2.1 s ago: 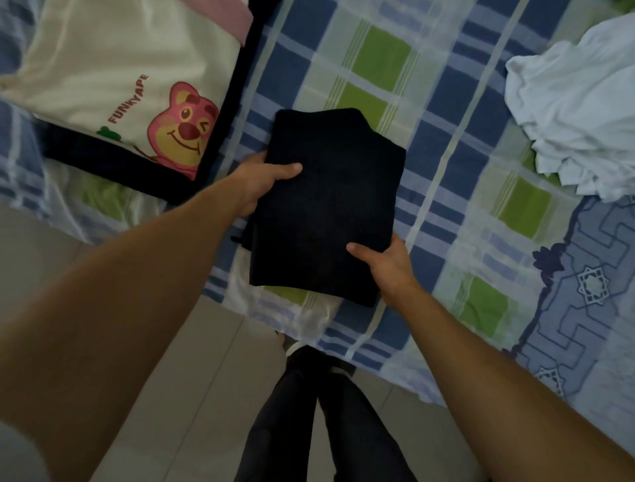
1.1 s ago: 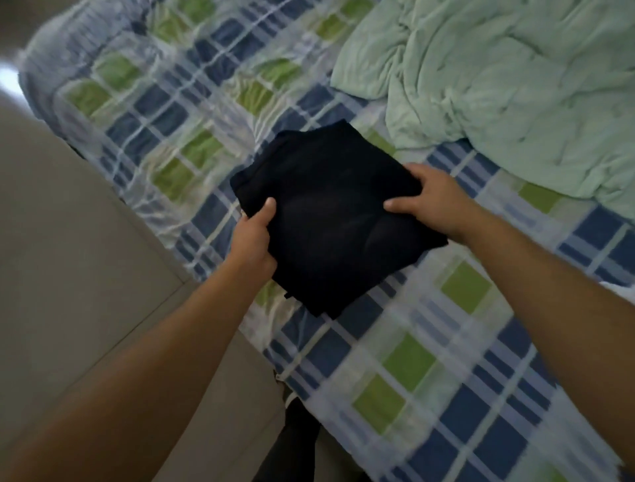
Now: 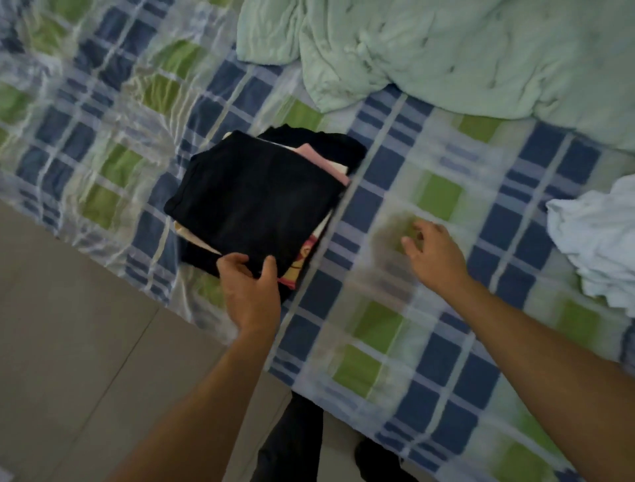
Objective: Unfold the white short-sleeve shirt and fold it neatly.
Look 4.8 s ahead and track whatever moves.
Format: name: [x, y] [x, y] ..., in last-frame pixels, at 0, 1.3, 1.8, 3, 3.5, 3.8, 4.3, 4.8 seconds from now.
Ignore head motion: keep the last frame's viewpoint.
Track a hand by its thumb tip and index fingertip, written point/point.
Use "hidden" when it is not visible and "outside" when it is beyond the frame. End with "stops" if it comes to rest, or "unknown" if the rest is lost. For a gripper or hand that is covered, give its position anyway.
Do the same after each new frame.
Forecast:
white short-sleeve shirt: [597, 241] [609, 266] [574, 343] hidden hidden hidden hidden hidden
left hand: [267, 254]/[246, 259] [503, 327]/[500, 268] [568, 429]/[590, 366] unknown
right hand: [405, 238]/[414, 226] outside/[629, 339] [617, 429]/[584, 420] unknown

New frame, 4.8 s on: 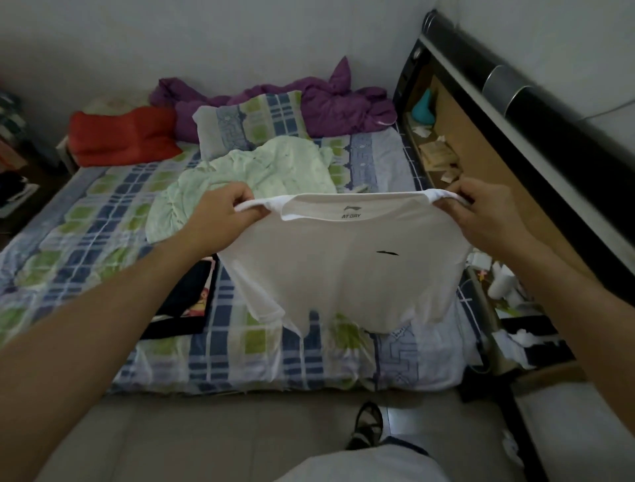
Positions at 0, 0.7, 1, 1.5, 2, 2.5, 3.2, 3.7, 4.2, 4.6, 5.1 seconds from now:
white short-sleeve shirt: [342, 263] [318, 387] [317, 380] [320, 296] [321, 280] [319, 303] [320, 306] [320, 287] [321, 288] [318, 286] [333, 285]
left hand: [264, 207]/[247, 215] [220, 290]/[188, 304] [241, 282]/[226, 292] [266, 253]/[255, 260] [276, 232]/[267, 242] [283, 245]/[273, 254] [285, 254]/[279, 258] [280, 227]/[275, 231] [283, 231]/[276, 235] [302, 239]/[301, 230] [365, 249]/[362, 239]
right hand: [435, 199]/[443, 206] [448, 296]/[463, 305] [414, 283]/[416, 289] [385, 250]/[386, 253] [367, 232]/[368, 236] [355, 245]/[358, 248] [351, 252]/[355, 254] [354, 225]/[359, 227] [353, 228]/[359, 228] [362, 242]/[373, 248] [390, 251]/[388, 253]

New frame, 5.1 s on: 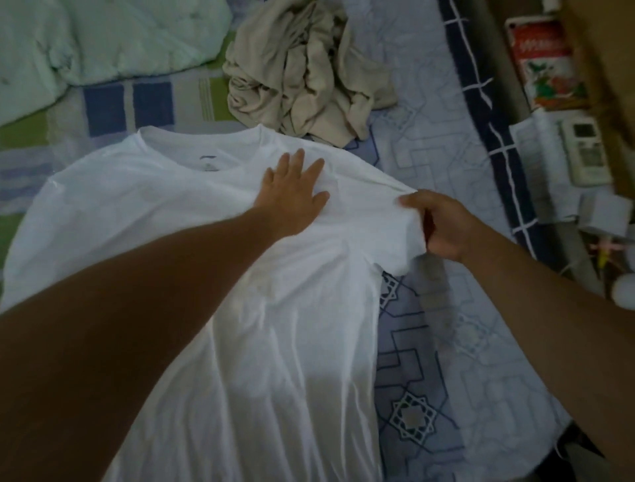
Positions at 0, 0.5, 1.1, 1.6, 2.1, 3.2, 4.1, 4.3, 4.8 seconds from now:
white short-sleeve shirt: [253, 303] [262, 308] [269, 302] [273, 304] [235, 273] [237, 318] [222, 327] [212, 331] [191, 331]
left hand: [325, 192]/[316, 160] [340, 191]/[320, 155] [345, 150]/[339, 146] [355, 179]/[340, 145] [370, 206]/[345, 172] [313, 217]/[312, 196] [185, 237]/[187, 222] [49, 255]/[28, 233] outside
right hand: [397, 203]/[385, 201] [430, 194]/[444, 181] [418, 190]/[416, 198] [424, 194]/[430, 198] [424, 200]/[421, 197] [367, 232]/[351, 221] [307, 245]/[312, 214] [228, 249]/[225, 228] [95, 245]/[94, 226]

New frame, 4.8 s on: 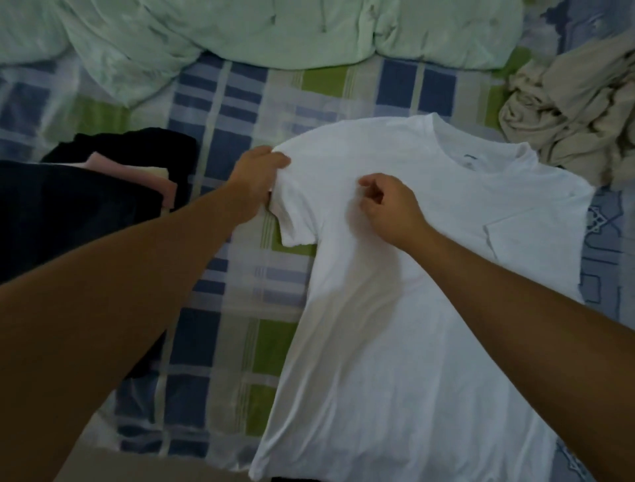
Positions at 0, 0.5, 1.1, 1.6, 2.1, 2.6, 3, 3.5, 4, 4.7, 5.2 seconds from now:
white short-sleeve shirt: [422, 303] [418, 300] [411, 299] [431, 300] [433, 303] [429, 299] [423, 308] [422, 337] [412, 358] [415, 361] [427, 366]
left hand: [286, 161]/[286, 161] [248, 149]/[247, 152] [263, 163]/[260, 169] [388, 253]/[389, 226] [358, 268]/[348, 224] [314, 336]/[300, 328] [290, 442]/[264, 425] [257, 465]/[235, 457] [258, 470]/[262, 443] [255, 466]/[259, 452] outside
right hand: [366, 201]/[362, 184] [342, 189]/[338, 172] [359, 181]/[351, 173] [396, 156]/[386, 177] [414, 209]/[431, 195] [527, 388]/[540, 387] outside outside outside outside outside

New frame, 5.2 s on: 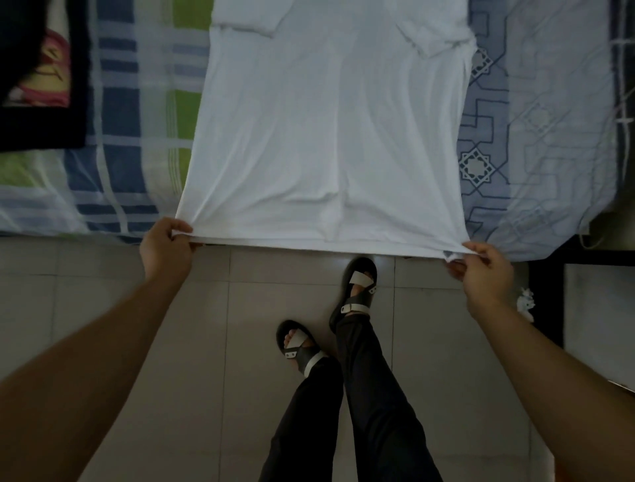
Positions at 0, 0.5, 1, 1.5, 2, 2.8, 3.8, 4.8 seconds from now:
white short-sleeve shirt: [332, 114] [334, 99] [342, 66] [344, 18] [341, 29] [339, 77] [343, 47] [327, 67]
left hand: [177, 241]/[189, 234] [169, 253]/[174, 248] [149, 191]/[142, 184] [161, 1]/[160, 0] [189, 28]/[177, 24] [195, 162]/[187, 175] outside [420, 105]/[428, 55]
right hand: [465, 255]/[463, 248] [491, 262]/[490, 260] [516, 204]/[518, 186] [512, 49]/[509, 43] [491, 70]/[498, 69] [466, 172]/[467, 179] outside [478, 5]/[477, 30]

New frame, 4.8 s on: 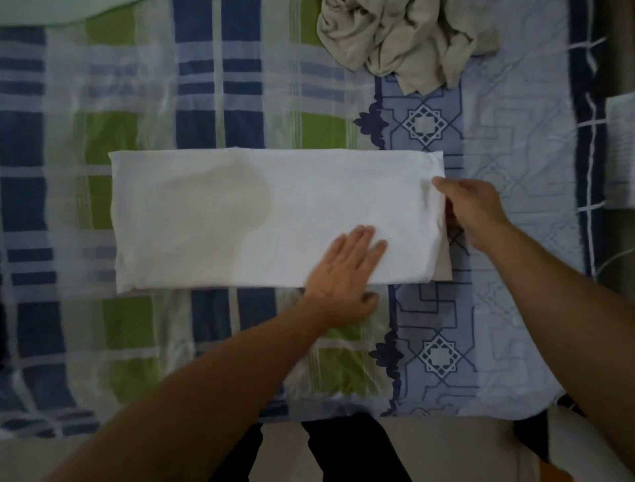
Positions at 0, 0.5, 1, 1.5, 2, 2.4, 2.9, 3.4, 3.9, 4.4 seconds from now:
white short-sleeve shirt: [280, 219] [282, 215] [227, 214] [219, 216] [207, 209] [217, 211] [220, 232] [105, 344] outside outside
left hand: [377, 292]/[382, 238] [422, 268]/[424, 228] [281, 261]/[273, 230] [159, 265]/[164, 255] [115, 266]/[137, 272] [128, 224]/[109, 228] [161, 264]/[160, 255] outside/[5, 360] outside outside
right hand: [433, 181]/[435, 198] [416, 178]/[418, 179] [288, 134]/[295, 134] [148, 171]/[157, 170] [143, 199]/[134, 208] [279, 224]/[289, 220] [262, 248]/[266, 245] [146, 321]/[135, 297] outside outside

